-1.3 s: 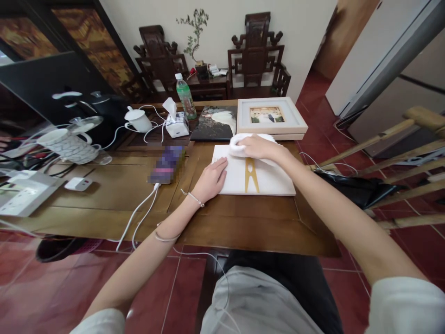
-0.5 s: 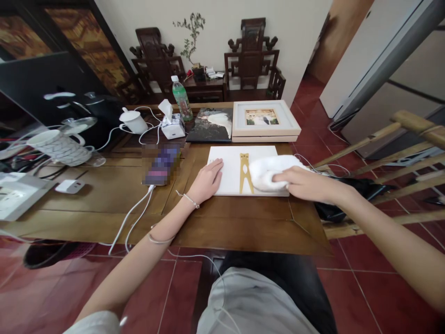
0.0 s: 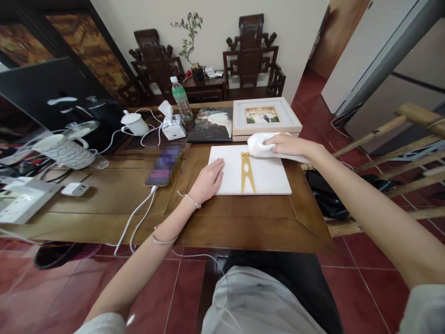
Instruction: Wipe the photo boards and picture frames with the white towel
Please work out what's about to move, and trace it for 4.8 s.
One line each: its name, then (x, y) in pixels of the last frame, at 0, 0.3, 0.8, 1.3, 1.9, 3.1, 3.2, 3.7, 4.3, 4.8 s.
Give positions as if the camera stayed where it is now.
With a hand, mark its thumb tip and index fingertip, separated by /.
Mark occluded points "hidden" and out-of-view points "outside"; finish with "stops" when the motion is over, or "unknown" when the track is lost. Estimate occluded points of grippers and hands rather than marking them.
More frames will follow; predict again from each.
white towel: (270, 146) (275, 172) (275, 160) (258, 166) (255, 171) (254, 160) (251, 151) (241, 188) (233, 145) (247, 144)
left hand: (223, 172)/(228, 164) (223, 172)/(229, 164) (223, 172)/(228, 164) (224, 172)/(228, 163) (223, 172)/(228, 163) (223, 172)/(228, 162) (224, 169)/(228, 160) (201, 151)/(214, 149) (225, 173)/(230, 166) (225, 173)/(228, 164)
right hand: (275, 151)/(261, 151) (294, 187)/(283, 193) (283, 172)/(267, 173) (253, 188)/(234, 186) (251, 190)/(232, 189) (246, 177)/(230, 173) (242, 170)/(228, 164) (228, 216)/(219, 214) (222, 157)/(216, 159) (239, 148)/(236, 153)

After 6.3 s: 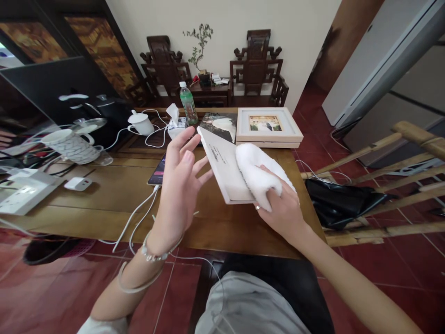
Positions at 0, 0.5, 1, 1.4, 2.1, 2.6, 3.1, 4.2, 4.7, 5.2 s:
white towel: (263, 173) (314, 210) (304, 188) (299, 175) (281, 192) stops
white photo board with couple close-up: (228, 167) (274, 166) (245, 199) (225, 161) (211, 114) (221, 118) (224, 115) (201, 104) (200, 134) (209, 132)
dark photo board with bride in white gown: (219, 125) (219, 125) (219, 125) (219, 125) (214, 135) (213, 139) (220, 137) (190, 186) (206, 208) (210, 204)
left hand: (190, 142)/(198, 123) (222, 203)/(213, 185) (227, 225)/(225, 212) (216, 182)/(214, 172) (221, 140)/(213, 125) (209, 141)/(207, 139) (204, 130)/(206, 131) (167, 213)/(167, 202) (188, 243)/(182, 234) (191, 237)/(185, 223)
right hand: (258, 195)/(252, 196) (296, 169)/(297, 165) unknown

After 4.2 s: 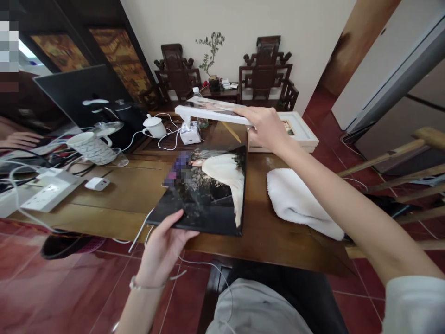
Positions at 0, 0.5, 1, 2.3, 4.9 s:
white towel: (298, 201) (298, 201) (298, 201) (298, 201) (384, 155)
white photo board with couple close-up: (217, 109) (214, 138) (222, 137) (227, 135) (228, 135)
dark photo board with bride in white gown: (205, 190) (220, 213) (223, 208) hidden (263, 185)
left hand: (182, 216)/(183, 206) (202, 247)/(196, 238) (204, 242)/(198, 227) unknown
right hand: (251, 126)/(230, 109) (238, 147)/(222, 139) (237, 145)/(227, 139) (237, 144)/(228, 144) (391, 168)/(399, 174)

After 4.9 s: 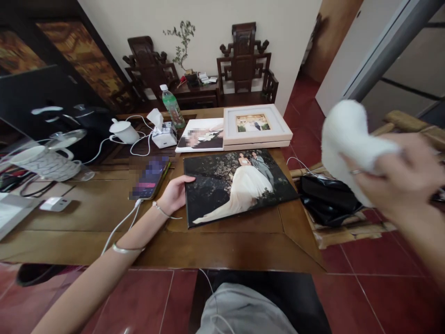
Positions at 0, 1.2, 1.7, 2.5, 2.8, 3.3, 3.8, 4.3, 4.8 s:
white towel: (350, 144) (306, 139) (272, 174) (273, 163) (277, 197) (270, 158) (277, 177) stops
dark photo board with bride in white gown: (238, 186) (244, 177) (237, 176) (241, 175) stops
left hand: (195, 180)/(203, 175) (218, 179)/(206, 162) (219, 176)/(216, 165) (217, 177)/(215, 164) (217, 177)/(215, 164) (218, 177)/(215, 164) (213, 174)/(214, 162) stops
right hand: (356, 157)/(363, 163) (314, 174)/(304, 182) (284, 191)/(263, 192) (284, 180)/(255, 176) (284, 215)/(262, 218) (280, 173)/(259, 167) (290, 197)/(263, 190) (286, 193)/(261, 186) (288, 194)/(261, 191)

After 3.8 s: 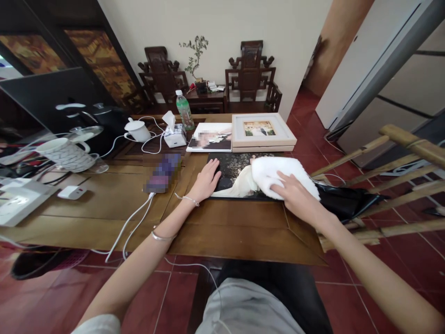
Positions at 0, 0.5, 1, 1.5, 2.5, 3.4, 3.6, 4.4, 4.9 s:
white towel: (282, 177) (278, 175) (280, 176) (273, 176) (264, 181) (269, 177) (269, 177) (266, 165) (263, 189)
dark photo board with bride in white gown: (246, 175) (246, 176) (247, 176) (243, 176) (236, 171) (238, 174) (238, 174) (244, 180) (247, 164)
right hand: (293, 196)/(267, 190) (290, 193)/(266, 186) (291, 194)/(266, 191) (283, 194)/(255, 188) (276, 199)/(247, 196) (279, 196)/(250, 188) (279, 198)/(250, 190) (272, 183)/(250, 174) (274, 210)/(245, 206)

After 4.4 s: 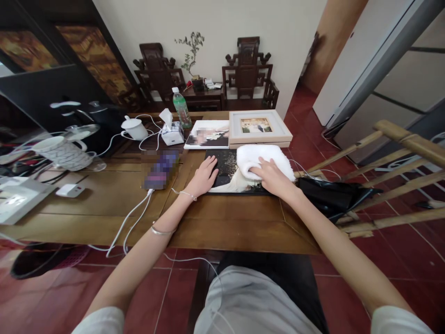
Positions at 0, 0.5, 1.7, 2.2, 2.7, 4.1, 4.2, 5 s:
white towel: (264, 161) (261, 183) (252, 157) (255, 189) (244, 153) (234, 181) (241, 185) (226, 149)
dark photo board with bride in white gown: (242, 175) (245, 160) (245, 178) (246, 160) (245, 178) (252, 161) (250, 161) (245, 173)
left hand: (217, 170)/(219, 160) (217, 170)/(219, 160) (217, 169)/(219, 160) (218, 169)/(219, 160) (216, 169)/(219, 160) (207, 158)/(214, 152) (214, 163)/(218, 156) (221, 171)/(224, 164)
right hand: (269, 178)/(248, 170) (271, 203)/(243, 200) (255, 171)/(235, 166) (264, 210)/(236, 207) (245, 167)/(227, 163) (244, 197)/(219, 203) (253, 199)/(227, 202) (227, 157)/(214, 152)

